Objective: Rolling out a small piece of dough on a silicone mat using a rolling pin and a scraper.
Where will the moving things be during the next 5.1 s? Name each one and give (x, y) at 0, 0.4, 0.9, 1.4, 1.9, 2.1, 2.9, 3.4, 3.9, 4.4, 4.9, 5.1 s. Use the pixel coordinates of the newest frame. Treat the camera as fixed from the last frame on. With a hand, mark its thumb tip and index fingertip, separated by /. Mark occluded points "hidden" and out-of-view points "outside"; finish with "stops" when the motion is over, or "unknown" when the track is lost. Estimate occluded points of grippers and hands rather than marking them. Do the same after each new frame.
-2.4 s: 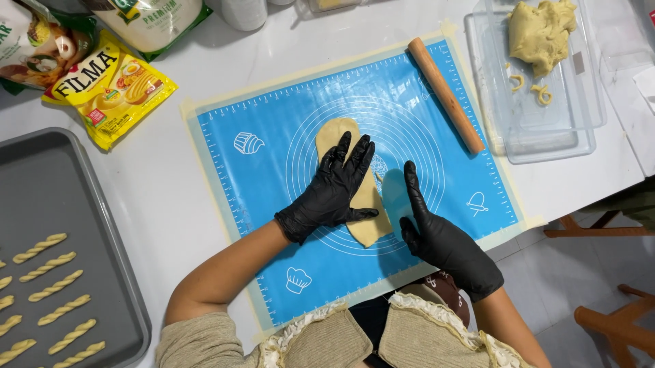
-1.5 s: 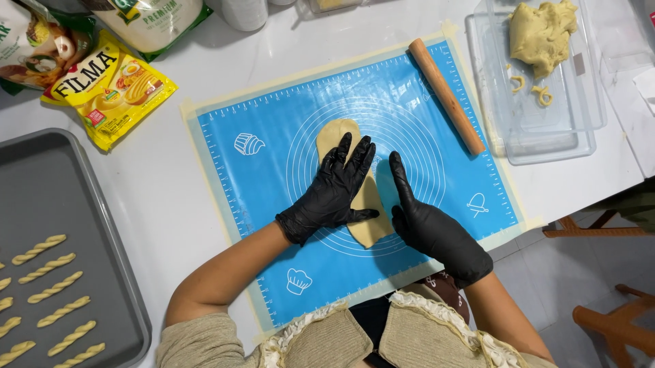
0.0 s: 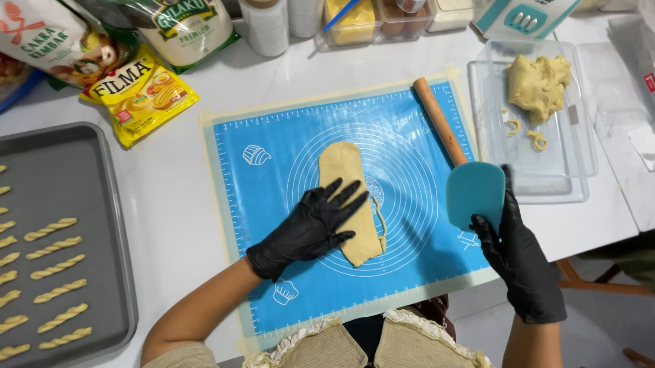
teal plastic dough scraper: (475, 195) (360, 136) (345, 138) (337, 140) (346, 131) (350, 127) (366, 111) (421, 171) (335, 160) (326, 155) (324, 157) (322, 160)
small tapered dough scrap: hidden hidden hidden hidden hidden hidden (324, 149) (329, 140) (311, 141) stops
left hand: (355, 238)/(367, 196) (357, 200)/(358, 166) (358, 191)/(349, 154) (356, 200)/(351, 164) (350, 207)/(348, 172) (328, 211)/(326, 177) (330, 161)/(332, 128) (325, 148)/(336, 126) (317, 178)/(311, 155) (323, 193)/(307, 171) (325, 206)/(316, 159) (328, 208)/(319, 149)
right hand: (479, 224)/(508, 178) (379, 136)/(369, 128) (366, 141)/(358, 136) (364, 147)/(351, 139) (342, 145)/(315, 132) (319, 140)/(302, 121) (376, 115)/(377, 102) (424, 179)/(430, 169) (345, 174)/(343, 123) (333, 170)/(336, 120) (325, 183)/(329, 149) (317, 184)/(318, 180)

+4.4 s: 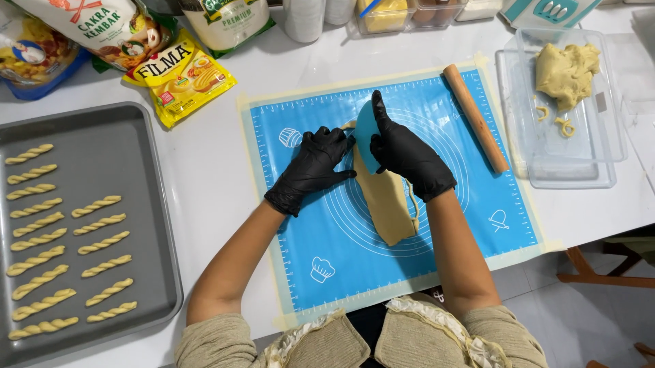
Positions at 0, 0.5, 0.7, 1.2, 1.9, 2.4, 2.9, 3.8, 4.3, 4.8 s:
teal plastic dough scraper: (367, 136) (363, 139) (362, 141) (363, 142) (362, 140) (370, 162) (373, 171) (375, 171) (378, 187) (370, 199)
left hand: (360, 175)/(344, 154) (362, 187)/(353, 142) (366, 189)/(356, 132) (368, 183)/(351, 130) (364, 192)/(357, 131) (363, 191)/(357, 131) (363, 192)/(357, 129) (370, 207)/(363, 133) (369, 209)/(361, 133) (371, 213)/(364, 135)
right hand: (374, 150)/(378, 102) (364, 164)/(367, 132) (358, 164)/(358, 161) (356, 166)/(356, 158) (369, 176)/(368, 137) (402, 206)/(400, 172) (405, 217)/(403, 184) (406, 224)/(403, 189) (404, 233)/(400, 198) (379, 227)/(376, 183)

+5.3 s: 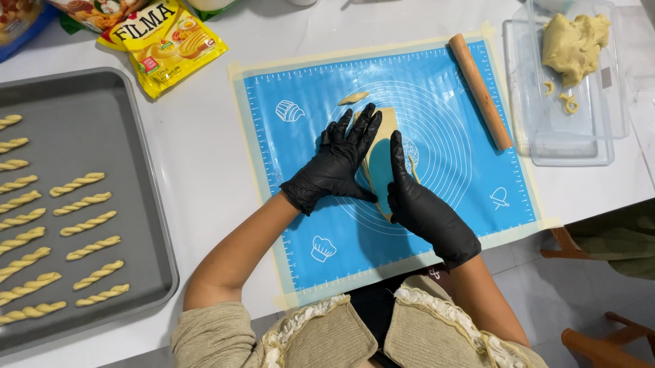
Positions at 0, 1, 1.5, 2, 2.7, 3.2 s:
teal plastic dough scraper: (382, 176) (393, 205) (452, 188) (410, 201) (398, 209) hidden
left hand: (380, 206)/(379, 118) (381, 211)/(384, 124) (384, 228)/(397, 196) (405, 255)/(406, 226) (405, 257)/(400, 228) (391, 263)/(403, 234)
right hand: (381, 224)/(378, 173) (396, 230)/(415, 174) (470, 199)/(470, 181) (428, 200)/(420, 191) (419, 213)/(412, 205) (422, 209)/(393, 213)

